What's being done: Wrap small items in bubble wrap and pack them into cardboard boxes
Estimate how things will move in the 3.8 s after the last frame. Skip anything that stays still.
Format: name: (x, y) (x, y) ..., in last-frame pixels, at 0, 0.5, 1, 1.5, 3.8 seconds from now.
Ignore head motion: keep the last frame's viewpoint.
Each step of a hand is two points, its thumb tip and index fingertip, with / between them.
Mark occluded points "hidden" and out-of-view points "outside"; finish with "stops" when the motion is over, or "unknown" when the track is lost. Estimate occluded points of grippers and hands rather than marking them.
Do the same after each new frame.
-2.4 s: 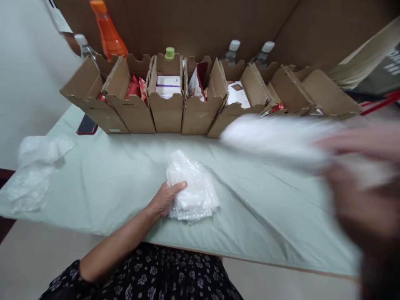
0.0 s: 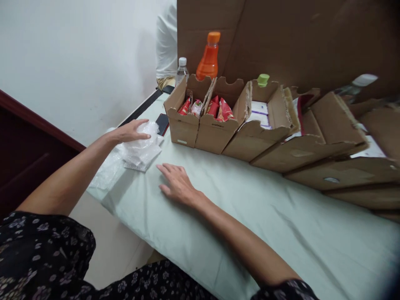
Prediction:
right hand: (161, 186)/(156, 167) (324, 295)/(320, 267) outside outside (383, 264)/(370, 249)

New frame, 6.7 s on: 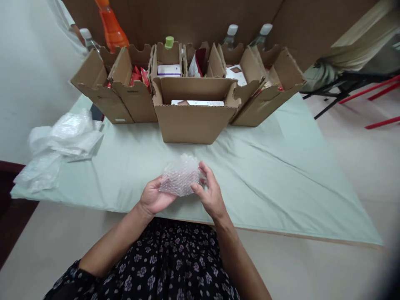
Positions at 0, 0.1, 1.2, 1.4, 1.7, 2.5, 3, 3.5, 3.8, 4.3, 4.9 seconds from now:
single bubble wrap sheet: (181, 177) (180, 178) (186, 172) (181, 174) (184, 178) (187, 186) (190, 178) (188, 177) (187, 176) (191, 176) (191, 176)
left hand: (167, 174)/(176, 170) (163, 176)/(174, 173) (150, 170)/(147, 169) (145, 171)/(143, 169) (145, 171)/(144, 168) (148, 170)/(145, 159) (149, 164)/(146, 148) (179, 171)/(179, 157) (160, 170)/(156, 156) (122, 179)/(115, 167) (145, 165)/(141, 152)
right hand: (196, 180)/(200, 163) (197, 181)/(199, 161) (224, 165)/(224, 154) (215, 163)/(213, 165) (218, 168)/(216, 171) (229, 176)/(234, 161) (230, 161)/(237, 148) (193, 169)/(199, 154) (217, 172)/(224, 159) (254, 188)/(266, 178) (239, 156)/(243, 146)

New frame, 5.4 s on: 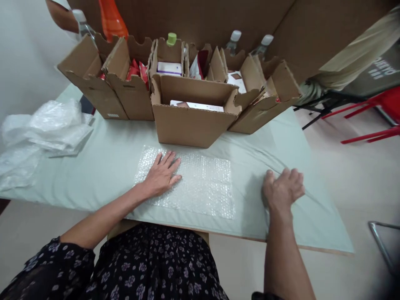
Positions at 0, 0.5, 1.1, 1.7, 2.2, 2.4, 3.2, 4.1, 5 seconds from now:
single bubble wrap sheet: (186, 181) (185, 178) (185, 182) (187, 174) (186, 173) (185, 173) (184, 172) (172, 178) (147, 169)
left hand: (181, 175)/(181, 159) (162, 170)/(155, 152) (156, 204)/(159, 180) (141, 183)/(146, 176) (145, 165)/(142, 168) (144, 166)/(140, 168) (177, 193)/(177, 172) (135, 162)/(142, 164) (128, 217)/(142, 206)
right hand: (263, 166)/(274, 163) (210, 176)/(220, 162) (238, 212)/(223, 198) (242, 190)/(234, 194) (231, 187)/(232, 184) (228, 186)/(231, 180) (192, 193)/(197, 172) (196, 214)/(188, 212) (151, 210)/(143, 208)

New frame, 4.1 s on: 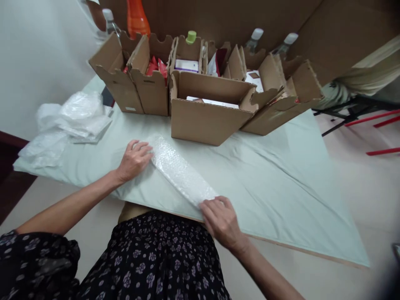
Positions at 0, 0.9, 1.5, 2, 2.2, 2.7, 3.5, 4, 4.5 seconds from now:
single bubble wrap sheet: (181, 173) (157, 162) (157, 159) (155, 162) (155, 162) (155, 167) (155, 169) (153, 178) (176, 192)
left hand: (149, 155)/(154, 158) (139, 204)/(153, 195) (145, 184)/(144, 170) (143, 191)/(148, 186) (144, 182)/(146, 175) (145, 182)/(147, 176) (145, 171)/(143, 163) (151, 182)/(156, 174) (170, 194)/(178, 188)
right hand: (203, 208)/(195, 206) (160, 200)/(153, 197) (161, 185)/(161, 173) (161, 185)/(158, 184) (162, 182)/(162, 174) (162, 181)/(160, 173) (159, 182)/(157, 171) (158, 184)/(158, 175) (180, 194)/(174, 186)

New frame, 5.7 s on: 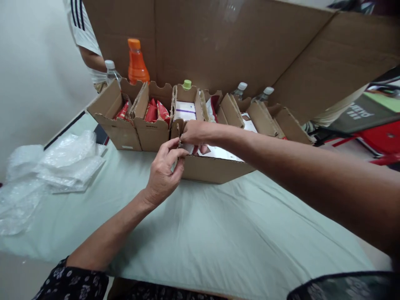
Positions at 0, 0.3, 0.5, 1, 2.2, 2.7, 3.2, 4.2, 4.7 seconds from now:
single bubble wrap sheet: (186, 148) (183, 145) (183, 146) (188, 147) (225, 229) (287, 239) hidden hidden hidden
cardboard bin holding a white carton: (214, 158) (211, 156) (214, 156) (220, 156) (297, 242) (371, 247) (366, 168) (377, 157) (377, 157)
cardboard bin holding a red and gold snack packet: (289, 125) (289, 125) (289, 125) (289, 125) (289, 125) (289, 125) (289, 125) (289, 125) (300, 179)
left hand: (180, 157)/(188, 154) (179, 157)/(187, 153) (182, 160)/(179, 141) (194, 168)/(186, 143) (222, 257)/(215, 214) (264, 238)/(255, 204) (275, 200)/(280, 177) (257, 208)/(263, 207) (240, 210)/(244, 190)
right hand: (179, 145)/(182, 147) (187, 148)/(189, 152) (184, 145)/(189, 147) (239, 174)/(242, 163) (313, 249)/(300, 224) unknown

